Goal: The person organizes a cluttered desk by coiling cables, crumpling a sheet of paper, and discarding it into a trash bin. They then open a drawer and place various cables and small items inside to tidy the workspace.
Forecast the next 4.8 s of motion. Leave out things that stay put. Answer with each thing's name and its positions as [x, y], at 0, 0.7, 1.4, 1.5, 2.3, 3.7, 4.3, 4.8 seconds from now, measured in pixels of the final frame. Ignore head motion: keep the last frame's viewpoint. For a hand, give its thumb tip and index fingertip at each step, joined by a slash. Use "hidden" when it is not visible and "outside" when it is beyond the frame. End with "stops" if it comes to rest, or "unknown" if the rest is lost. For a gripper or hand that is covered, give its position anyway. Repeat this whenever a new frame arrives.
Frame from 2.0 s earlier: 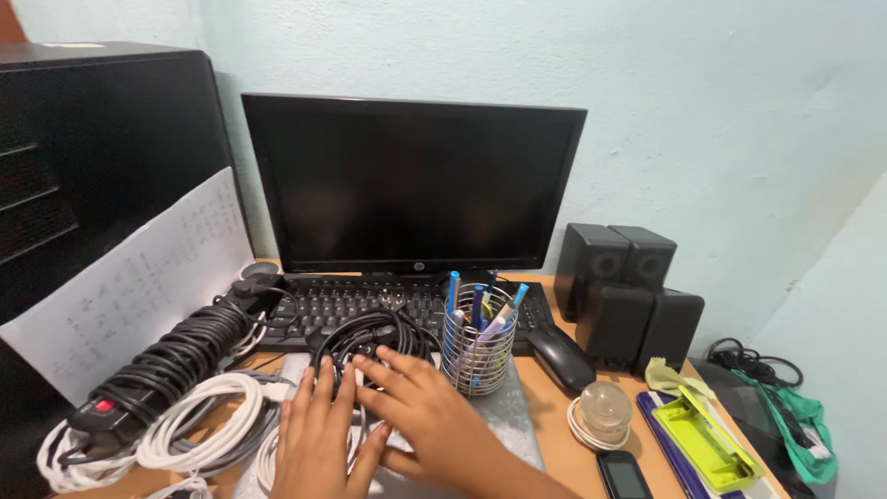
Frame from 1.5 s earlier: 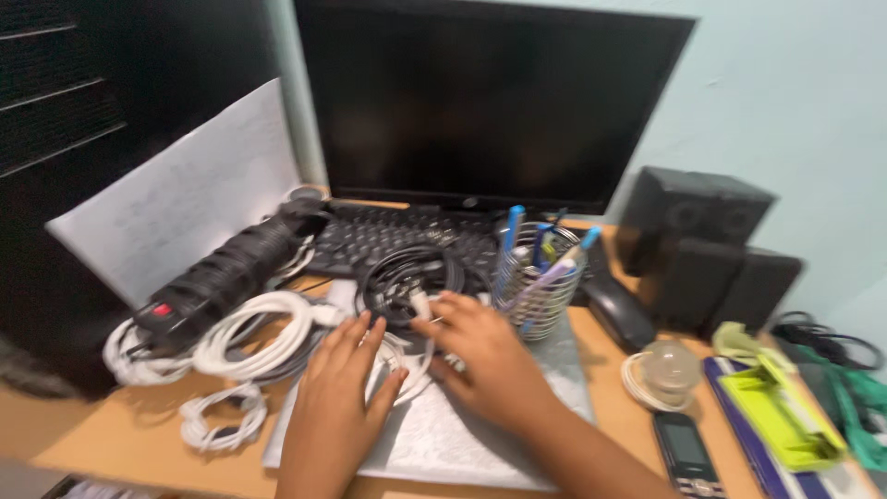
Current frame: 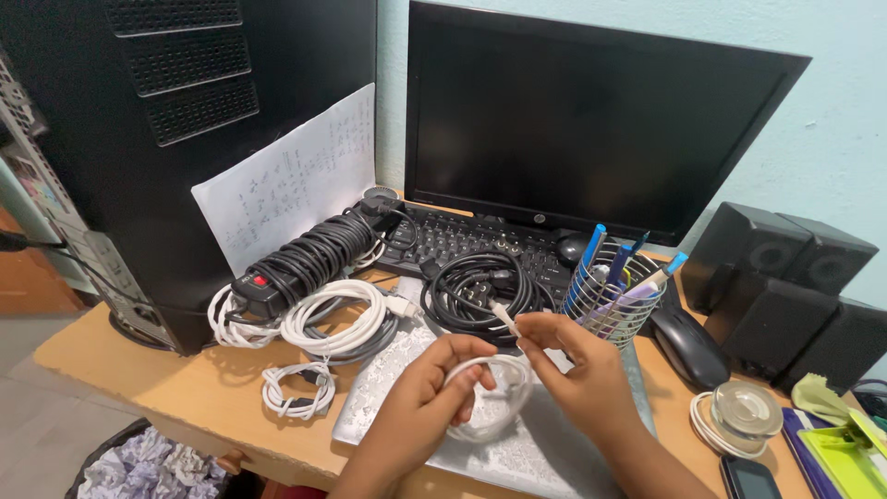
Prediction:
thin white coiled cable: [488, 396] [488, 397] [493, 398] [495, 399] [500, 400] [471, 370] [486, 368] [481, 377]
left hand: [473, 371]/[487, 353] [478, 362]/[481, 352] [472, 359]/[478, 359] [472, 358]/[478, 359] [457, 350]/[462, 351] [429, 332]/[439, 337] [443, 337]/[454, 320] [443, 337]/[457, 325]
right hand: [524, 349]/[524, 325] [514, 371]/[498, 357] outside outside [492, 388]/[506, 344] [485, 343]/[475, 328] [505, 336]/[493, 313] [502, 343]/[486, 328]

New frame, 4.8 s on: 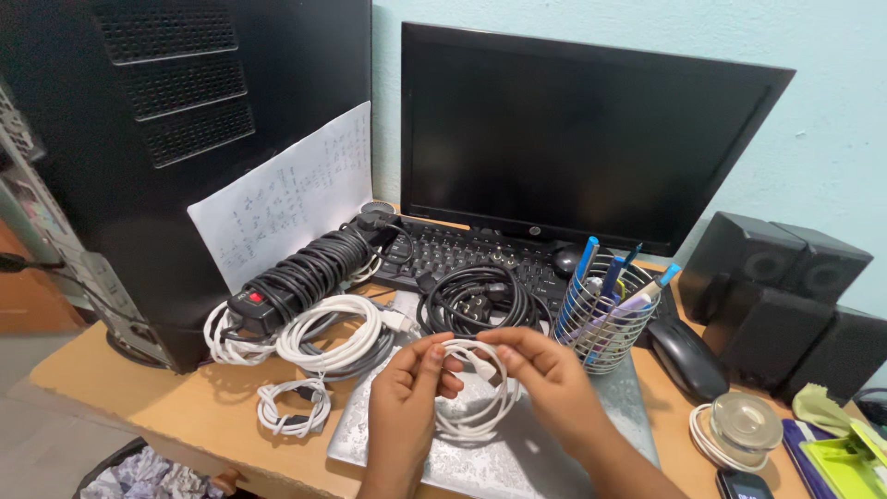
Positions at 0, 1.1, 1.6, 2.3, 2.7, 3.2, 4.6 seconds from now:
thin white coiled cable: [473, 390] [497, 357] [498, 363] [482, 367] [507, 362] [515, 354] [496, 373]
left hand: [438, 350]/[453, 338] [439, 360]/[441, 337] [476, 379]/[471, 370] [460, 364]/[459, 344] [444, 362]/[441, 339] [480, 386]/[468, 365] [306, 370]/[296, 346]
right hand: [497, 356]/[480, 341] [512, 340]/[503, 338] [520, 336]/[497, 346] [508, 345]/[484, 356] [524, 329]/[502, 339] [529, 324]/[513, 330] [504, 348]/[495, 353]

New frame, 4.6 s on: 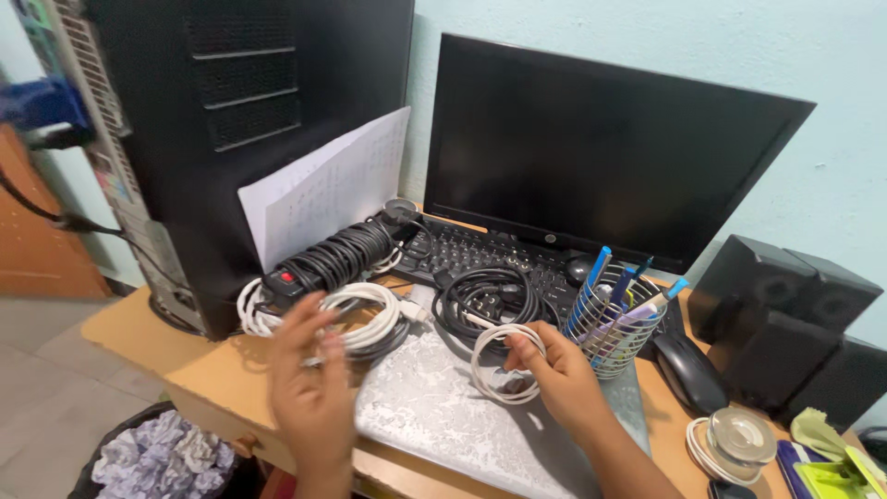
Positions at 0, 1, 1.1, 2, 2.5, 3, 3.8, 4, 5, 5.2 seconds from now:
thin white coiled cable: [507, 363] [509, 358] [507, 357] [397, 268] [382, 285] stops
handwritten white paper sheet: [330, 187] [330, 187] [330, 187] [330, 187] [322, 194] [406, 235] [482, 304] [495, 306] [530, 227] [556, 237]
left hand: [338, 341]/[331, 318] [225, 415]/[202, 404] [213, 413]/[183, 403] [356, 355]/[345, 324] [281, 252]/[212, 202] [434, 311]/[442, 287] [451, 227]/[455, 240] [451, 232]/[454, 238] [500, 306]/[515, 264] [487, 280]/[503, 258]
right hand: [518, 341]/[507, 346] [520, 337]/[512, 337] [518, 339]/[512, 339] [419, 301]/[416, 273] [463, 349]/[460, 313] [551, 313]/[529, 292] [545, 314]/[568, 350] [563, 316]/[574, 350] [487, 361]/[485, 319] [530, 345]/[563, 298]

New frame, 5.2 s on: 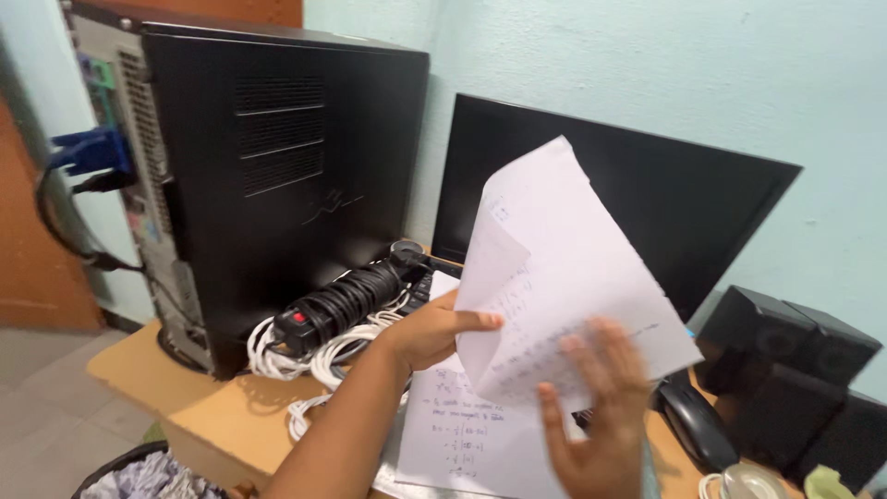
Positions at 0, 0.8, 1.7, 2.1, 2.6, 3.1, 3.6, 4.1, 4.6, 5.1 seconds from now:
handwritten white paper sheet: [561, 277] [554, 331] [574, 352] [591, 385] [514, 320] [557, 378] [546, 418] [559, 381] [552, 393] [557, 377]
left hand: [495, 320]/[509, 298] [507, 319]/[515, 267] [564, 426]/[584, 351] [598, 419]/[597, 334] [524, 327]/[522, 278] [570, 405]/[574, 356] [592, 440]/[563, 378] [560, 447]/[591, 321] [593, 452]/[600, 331] [522, 371]/[515, 281]
right hand: [540, 389]/[574, 342] [579, 367]/[628, 315] [579, 376]/[592, 332] [617, 370]/[589, 341] [540, 377]/[493, 348] [608, 357]/[579, 343] [572, 386]/[519, 351] [565, 358]/[553, 341] [566, 370]/[528, 337] [532, 380]/[530, 338]

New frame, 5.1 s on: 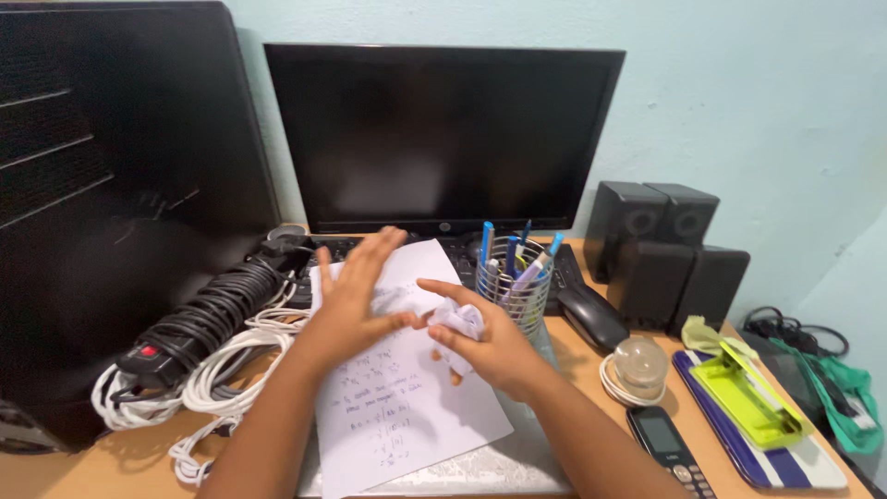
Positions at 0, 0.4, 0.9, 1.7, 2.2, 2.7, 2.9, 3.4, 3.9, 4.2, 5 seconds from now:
handwritten white paper sheet: [459, 323] [471, 335] [546, 299] [576, 351] stops
handwritten white paper sheet: [402, 371] [389, 365] [401, 355] [384, 287] [376, 291] [361, 300] [374, 305] [410, 314] [385, 308] [427, 314] [470, 328]
left hand: [422, 328]/[394, 241] [375, 290]/[320, 250] [390, 318]/[328, 254] [360, 259]/[334, 212] [342, 258]/[281, 191] [340, 256]/[299, 197] [371, 277]/[350, 232] [432, 352]/[443, 279] [397, 307]/[394, 274] [418, 353]/[423, 305] [435, 346]/[438, 319]
right hand: [428, 335]/[421, 294] [442, 303]/[446, 342] [514, 270]/[514, 314] [576, 261]/[566, 243] [452, 311]/[483, 246] [434, 335]/[480, 248] [444, 328]/[457, 280] [493, 310]/[466, 273] [416, 387]/[422, 282] [445, 336]/[458, 291] [464, 330]/[438, 290]

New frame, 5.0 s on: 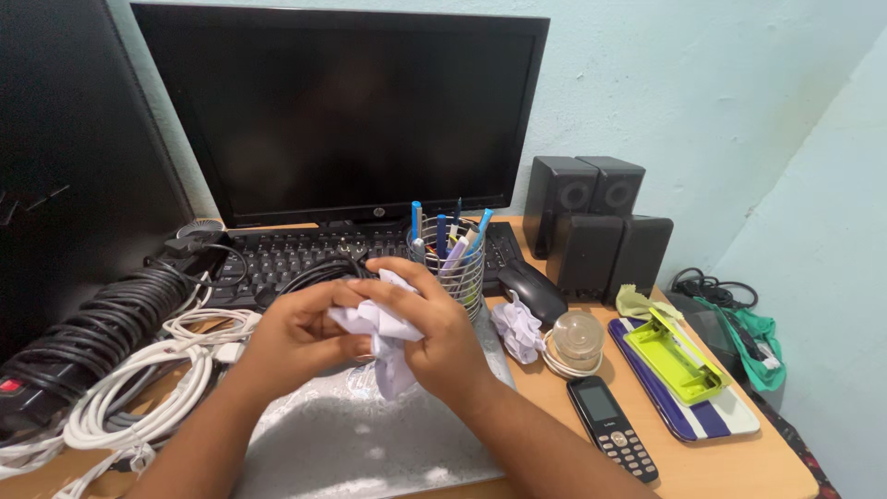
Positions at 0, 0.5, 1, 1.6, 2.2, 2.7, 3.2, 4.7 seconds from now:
handwritten white paper sheet: [517, 330] [517, 330] [517, 330] [517, 330] [517, 330] [517, 330] [517, 330] [459, 268]
handwritten white paper sheet: [381, 326] [351, 320] [381, 298] [400, 316] [409, 341] [411, 353] [391, 331] [391, 336]
left hand: [364, 343]/[366, 314] [339, 305]/[333, 300] [360, 307]/[369, 288] [398, 337]/[382, 267] [437, 360]/[410, 285] [423, 356]/[433, 310] [429, 363]/[446, 326] [384, 342]/[410, 311]
right hand: [392, 324]/[358, 283] [332, 403]/[333, 282] [353, 337]/[358, 281] [410, 282]/[374, 274] [417, 289]/[371, 288] [406, 291]/[387, 309] [407, 268]/[370, 305] [464, 261]/[478, 226]

